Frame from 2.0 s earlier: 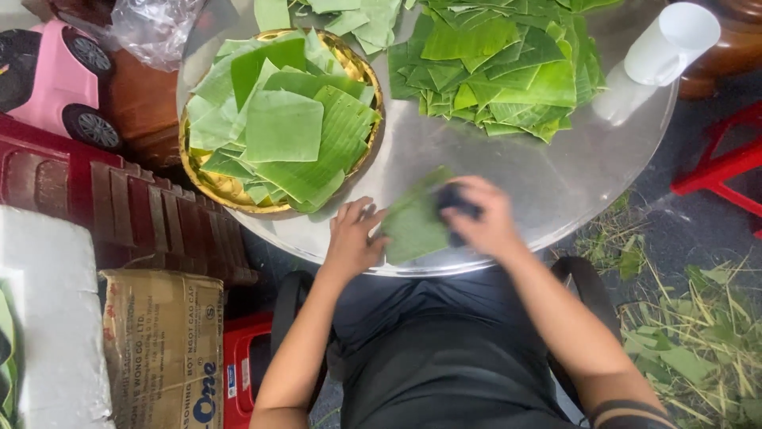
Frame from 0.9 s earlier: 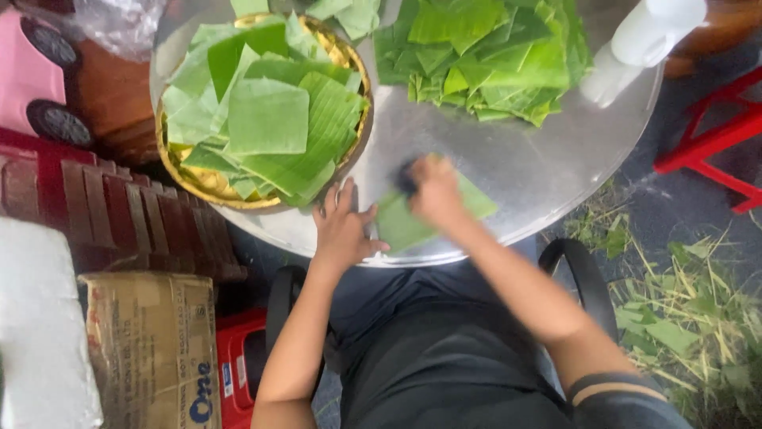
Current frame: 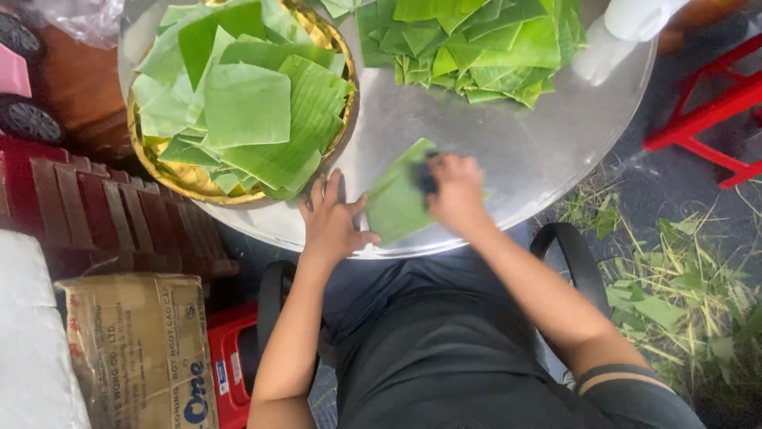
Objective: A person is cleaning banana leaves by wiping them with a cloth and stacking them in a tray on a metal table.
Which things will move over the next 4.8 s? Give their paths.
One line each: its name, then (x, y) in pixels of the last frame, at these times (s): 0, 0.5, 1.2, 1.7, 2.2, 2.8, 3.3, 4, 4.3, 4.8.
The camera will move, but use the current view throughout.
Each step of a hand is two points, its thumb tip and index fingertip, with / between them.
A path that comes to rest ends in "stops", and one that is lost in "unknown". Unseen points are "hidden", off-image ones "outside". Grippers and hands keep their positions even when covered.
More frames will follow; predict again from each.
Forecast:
dark blue cloth: (429, 175) (438, 171) (468, 154) (558, 155) (553, 159) (555, 163) (556, 165) (403, 159) (387, 203) (515, 160)
pale green banana leaf piece: (407, 197) (407, 196) (421, 193) (419, 191) (272, 58) (241, 66) stops
tapered green banana leaf piece: (438, 7) (438, 7) (438, 7) (438, 7) (438, 7) outside (431, 74) (412, 180) (416, 164) (422, 178)
long light green banana leaf piece: hidden hidden hidden hidden hidden hidden outside (471, 126) stops
small stack of banana leaf pieces: hidden hidden hidden hidden hidden hidden (407, 92) (368, 180) stops
left hand: (378, 242)/(366, 202) (377, 244)/(366, 202) (378, 232)/(366, 199) (372, 201)/(368, 182) (223, 95)/(237, 76) (467, 40)/outside (436, 126)/(447, 114) (413, 256)/(398, 222) (402, 238)/(395, 223) (388, 160)/(388, 133)
right hand: (434, 200)/(431, 170) (442, 194)/(431, 161) (468, 160)/(457, 135) (564, 145)/(567, 142) (548, 149)/(554, 146) (547, 157)/(556, 139) (551, 158)/(560, 146) (404, 172)/(392, 153) (397, 213)/(379, 187) (529, 144)/(530, 150)

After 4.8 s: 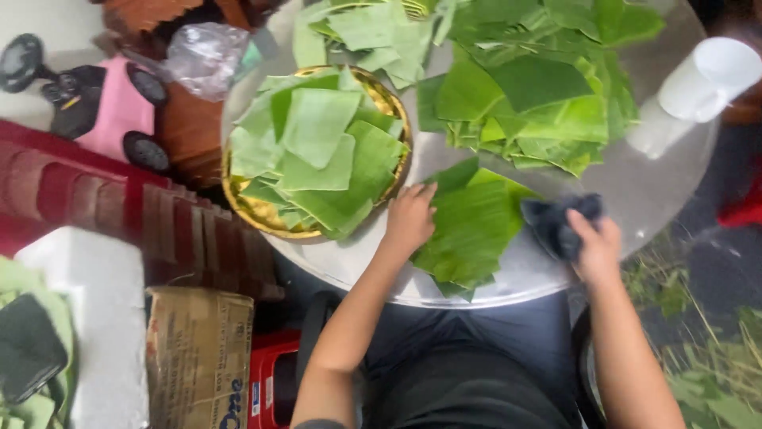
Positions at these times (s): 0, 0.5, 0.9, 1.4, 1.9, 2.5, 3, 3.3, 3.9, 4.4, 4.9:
dark blue cloth: (560, 224) (573, 233) (566, 235) (561, 248) (598, 202) (556, 234) (542, 207) (579, 222) (559, 271) (466, 243) (560, 201)
left hand: (433, 213)/(436, 188) (419, 211)/(427, 208) (440, 207)/(436, 194) (521, 218)/(526, 219) (535, 136)/(551, 135) (505, 234)/(514, 227) (499, 238)/(499, 234) (549, 246)/(547, 241) (510, 287)/(506, 277) (452, 291)/(447, 283) (448, 276)/(451, 271)
right hand: (575, 210)/(576, 216) (585, 222)/(575, 217) (614, 211)/(582, 210) (615, 218)/(608, 216) (694, 150)/(706, 125) (614, 244)/(609, 224) (558, 242)/(563, 230) (624, 204)/(621, 200) (586, 249)/(597, 243) (438, 235)/(436, 228) (588, 189)/(582, 177)

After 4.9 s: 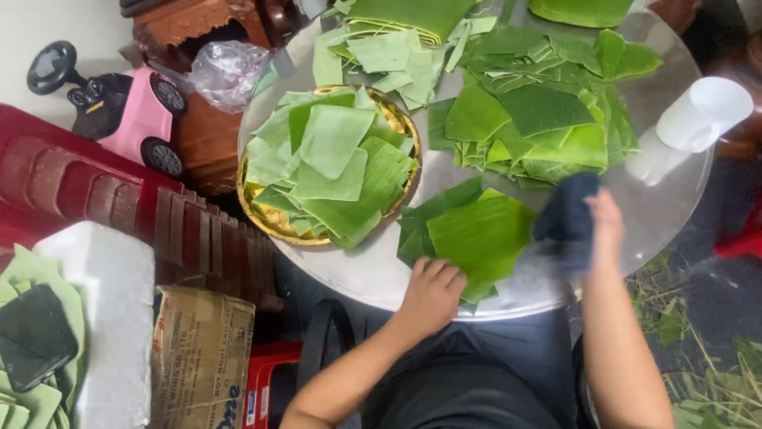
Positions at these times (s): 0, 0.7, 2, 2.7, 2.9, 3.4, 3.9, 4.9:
dark blue cloth: (568, 220) (490, 241) (442, 255) (439, 252) (468, 246) (454, 259) (562, 240) (500, 237)
tapered green banana leaf piece: (476, 241) (441, 241) (464, 240) (463, 239) (439, 242) (450, 239) (455, 244) (340, 167)
long light green banana leaf piece: (522, 210) (522, 210) (522, 210) (522, 210) (522, 210) (522, 210) (522, 210) (497, 229)
left hand: (458, 286)/(461, 281) (395, 236)/(399, 231) (398, 253)/(400, 247) (395, 253)/(397, 247) (397, 253)/(399, 247) (398, 251)/(399, 248) (413, 242)/(407, 231) (451, 285)/(452, 282)
right hand: (596, 209)/(590, 199) (483, 209)/(491, 200) (413, 239)/(408, 229) (411, 244)/(401, 228) (453, 238)/(444, 218) (435, 251)/(426, 233) (567, 219)/(565, 211) (485, 239)/(471, 228)

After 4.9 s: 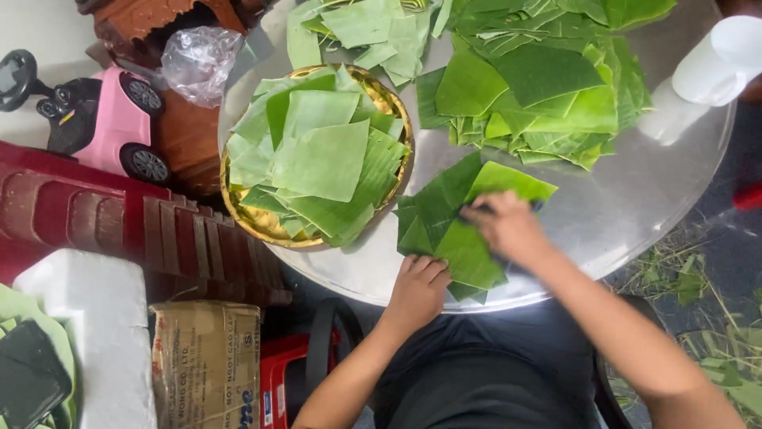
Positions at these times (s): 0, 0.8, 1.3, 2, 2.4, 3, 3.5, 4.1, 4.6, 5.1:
dark blue cloth: (498, 220) (630, 214) (434, 230) (452, 266) (444, 224) (463, 227) (457, 234) (566, 211) (595, 224) (591, 223)
long light green banana leaf piece: (491, 224) (462, 205) (464, 206) (465, 214) (470, 215) (470, 217) (474, 217) (465, 222) (467, 216) (319, 144)
left hand: (449, 278)/(450, 274) (403, 247)/(389, 218) (419, 276)/(400, 245) (428, 293)/(404, 241) (426, 290)/(404, 244) (424, 291)/(403, 246) (428, 291)/(407, 250) (431, 258)/(408, 247) (399, 234)/(404, 240) (301, 177)/(280, 159)
right hand: (482, 224)/(466, 213) (637, 187)/(640, 176) (419, 244)/(401, 233) (435, 280)/(431, 285) (434, 237)/(417, 221) (439, 231)/(430, 216) (437, 241)/(423, 223) (557, 220)/(533, 207) (591, 218)/(575, 202) (591, 216)/(576, 198)

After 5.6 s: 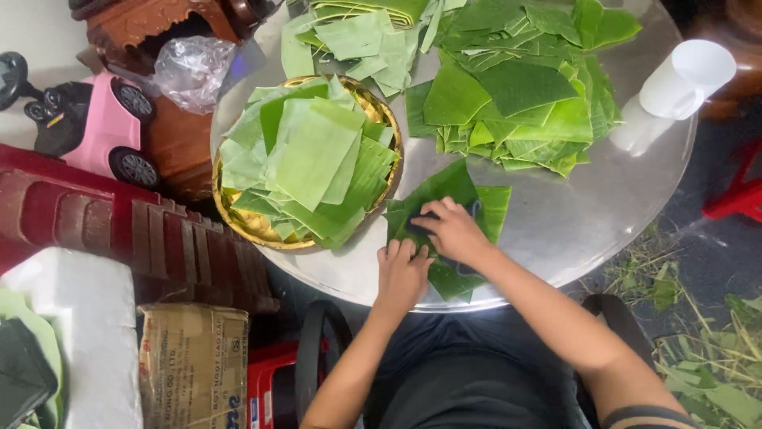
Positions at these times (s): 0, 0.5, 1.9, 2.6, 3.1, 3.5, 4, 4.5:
dark blue cloth: (446, 229) (484, 199) (474, 235) (483, 225) (495, 242) (505, 210) (545, 252) (555, 250)
dark green banana leaf piece: (441, 209) (433, 222) (427, 201) (429, 212) (434, 211) (442, 218) (438, 227) (452, 230)
left hand: (431, 259)/(426, 251) (424, 261)/(421, 254) (439, 258)/(418, 200) (434, 261)/(432, 225) (433, 261)/(432, 212) (434, 261)/(432, 224) (449, 273)/(449, 260) (442, 243)/(452, 209)
right hand: (432, 237)/(416, 224) (468, 195)/(457, 186) (445, 234)/(435, 233) (451, 222)/(445, 226) (466, 241)/(455, 248) (471, 206)/(461, 209) (535, 236)/(519, 227) (552, 233)/(540, 224)

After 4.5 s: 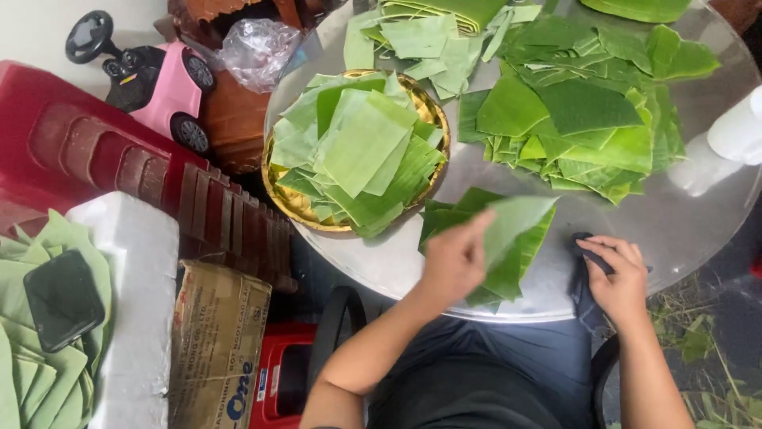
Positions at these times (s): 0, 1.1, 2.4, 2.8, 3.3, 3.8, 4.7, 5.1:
dark blue cloth: (592, 274) (489, 250) (555, 234) (518, 247) (488, 254) (498, 249) (545, 275) (551, 261)
dark green banana leaf piece: (514, 224) (510, 247) (494, 252) (490, 256) (501, 248) stops
left hand: (480, 245)/(497, 213) (459, 270)/(449, 223) (466, 285)/(448, 216) (467, 286)/(449, 216) (462, 285)/(447, 220) (464, 284)/(450, 220) (465, 283)/(453, 227) (465, 282)/(454, 227)
right hand: (591, 256)/(580, 244) (465, 245)/(460, 235) (546, 215)/(545, 203) (503, 239)/(497, 223) (478, 260)/(472, 240) (486, 251)/(481, 233) (539, 281)/(532, 276) (537, 253)/(532, 247)

